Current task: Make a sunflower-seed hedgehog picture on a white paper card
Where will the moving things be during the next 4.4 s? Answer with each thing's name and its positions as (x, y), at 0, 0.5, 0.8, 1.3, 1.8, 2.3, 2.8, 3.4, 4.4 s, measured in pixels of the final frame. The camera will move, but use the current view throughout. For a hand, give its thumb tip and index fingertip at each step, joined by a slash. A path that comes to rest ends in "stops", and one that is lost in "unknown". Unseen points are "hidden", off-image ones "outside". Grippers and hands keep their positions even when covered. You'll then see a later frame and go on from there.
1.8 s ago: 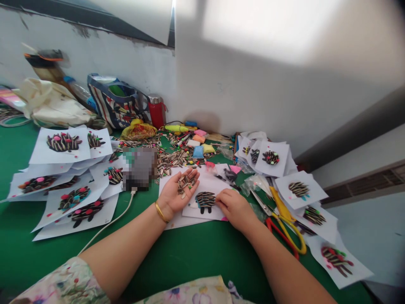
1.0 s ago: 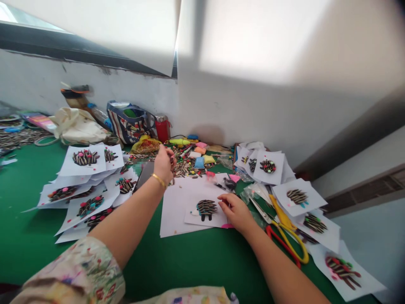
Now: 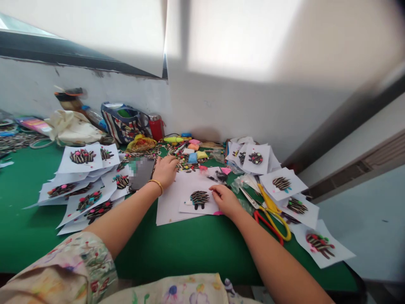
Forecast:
packet of pink clay: (225, 171) (225, 171) (225, 171) (225, 171) (225, 171) (225, 171) (225, 171) (225, 170) (202, 174)
left hand: (180, 170)/(183, 167) (202, 207)/(201, 187) (203, 209)/(202, 188) (198, 207)/(198, 194) (196, 203)/(195, 194) (196, 204)/(195, 194) (185, 191)/(186, 181) (179, 201)/(180, 187) (182, 173)/(185, 165)
right hand: (214, 193)/(208, 190) (207, 204)/(205, 189) (213, 190)/(209, 184) (208, 204)/(204, 203) (205, 204)/(203, 203) (204, 202)/(202, 204) (217, 189)/(212, 187) (227, 181)/(223, 178) (203, 174)/(199, 170)

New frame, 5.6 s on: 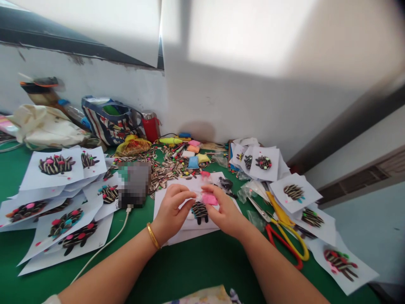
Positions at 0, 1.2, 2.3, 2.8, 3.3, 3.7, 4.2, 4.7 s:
packet of pink clay: (209, 198) (205, 201) (198, 204) (200, 206) (200, 205) (200, 207) (207, 205) (225, 182)
small piece of pink clay: hidden hidden hidden hidden hidden hidden (195, 202) (191, 188)
left hand: (194, 201)/(196, 197) (200, 205)/(204, 200) (199, 204)/(198, 204) (196, 204)/(198, 204) (197, 204)/(198, 205) (196, 205)/(197, 206) (199, 204)/(200, 202) (193, 193)/(193, 188)
right hand: (208, 205)/(202, 188) (205, 202)/(203, 205) (201, 205)/(199, 206) (201, 206)/(200, 209) (203, 204)/(198, 204) (200, 206)/(197, 204) (202, 203)/(200, 206) (226, 184)/(224, 179)

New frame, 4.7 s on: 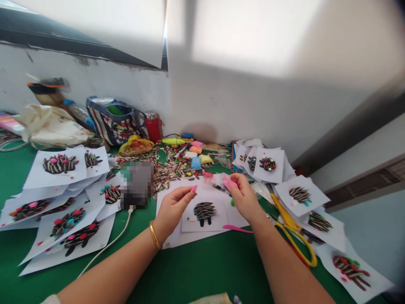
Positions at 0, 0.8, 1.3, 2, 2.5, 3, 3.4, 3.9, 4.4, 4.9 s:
packet of pink clay: (228, 183) hidden hidden hidden hidden hidden hidden hidden (221, 195) (221, 195)
small piece of pink clay: (194, 189) (201, 206) (204, 208) (202, 208) (200, 209) (201, 210) (199, 206) (201, 202) (210, 195) (210, 199)
left hand: (196, 194)/(196, 189) (203, 204)/(201, 210) (206, 207)/(202, 216) (203, 207)/(202, 210) (202, 210)/(200, 212) (201, 210)/(201, 213) (200, 209)/(202, 208) (199, 205)/(201, 201) (196, 201)/(197, 198) (194, 199)/(195, 200)
right hand: (229, 185)/(227, 179) (203, 209)/(199, 203) (201, 212)/(201, 208) (204, 208)/(199, 207) (204, 211)/(200, 211) (206, 211)/(204, 215) (204, 209)/(196, 204) (204, 207)/(203, 205) (212, 198)/(208, 195) (211, 199)/(211, 204)

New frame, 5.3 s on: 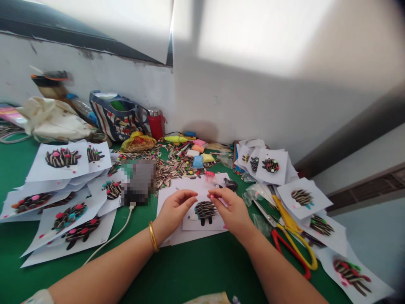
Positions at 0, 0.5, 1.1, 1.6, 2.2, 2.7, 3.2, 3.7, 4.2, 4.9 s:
small piece of pink clay: (209, 195) (206, 201) (204, 206) stops
left hand: (197, 198)/(198, 195) (197, 198)/(198, 195) (197, 199)/(199, 196) (198, 200)/(199, 197) (199, 200)/(200, 197) (200, 203)/(198, 209) (196, 199)/(200, 208) (202, 223)/(202, 192) unknown
right hand: (213, 198)/(208, 194) (209, 202)/(205, 204) (206, 208)/(204, 210) (204, 207)/(202, 208) (204, 207)/(202, 208) (202, 210)/(199, 204) (215, 198)/(213, 196) (216, 205)/(213, 206) stops

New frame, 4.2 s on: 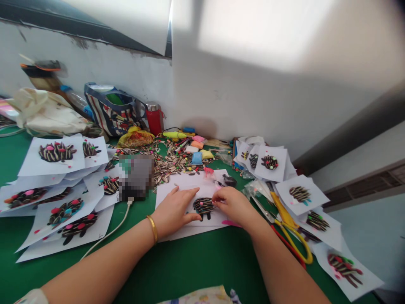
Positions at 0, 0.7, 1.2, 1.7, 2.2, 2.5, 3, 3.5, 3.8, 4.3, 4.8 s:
clear packet of red clay: (208, 171) (208, 171) (208, 171) (208, 170) (198, 175) (197, 185) (196, 199) (199, 201) (200, 202) (200, 203) (198, 206)
right hand: (215, 202)/(213, 204) (213, 203)/(212, 204) (212, 189)/(212, 182) (210, 187)/(209, 182) (202, 207)/(198, 187) (199, 212)/(197, 192) (202, 204)/(198, 202) (202, 205)/(198, 197) (203, 205)/(198, 197) (205, 202)/(204, 203) (201, 207)/(198, 211)

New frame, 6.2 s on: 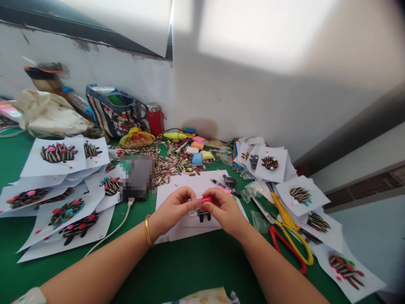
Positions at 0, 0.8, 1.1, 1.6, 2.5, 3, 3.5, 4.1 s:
left hand: (200, 202)/(195, 202) (200, 203)/(195, 202) (194, 194)/(192, 192) (194, 199)/(201, 194) (201, 204)/(204, 196) (203, 208)/(206, 204) (201, 205)/(206, 199) (200, 205)/(205, 200)
right hand: (203, 203)/(203, 197) (205, 203)/(205, 198) (206, 200)/(206, 192) (207, 198)/(206, 196) (207, 203)/(206, 203) (204, 203)/(205, 203) (204, 203)/(210, 201) (203, 204)/(211, 202)

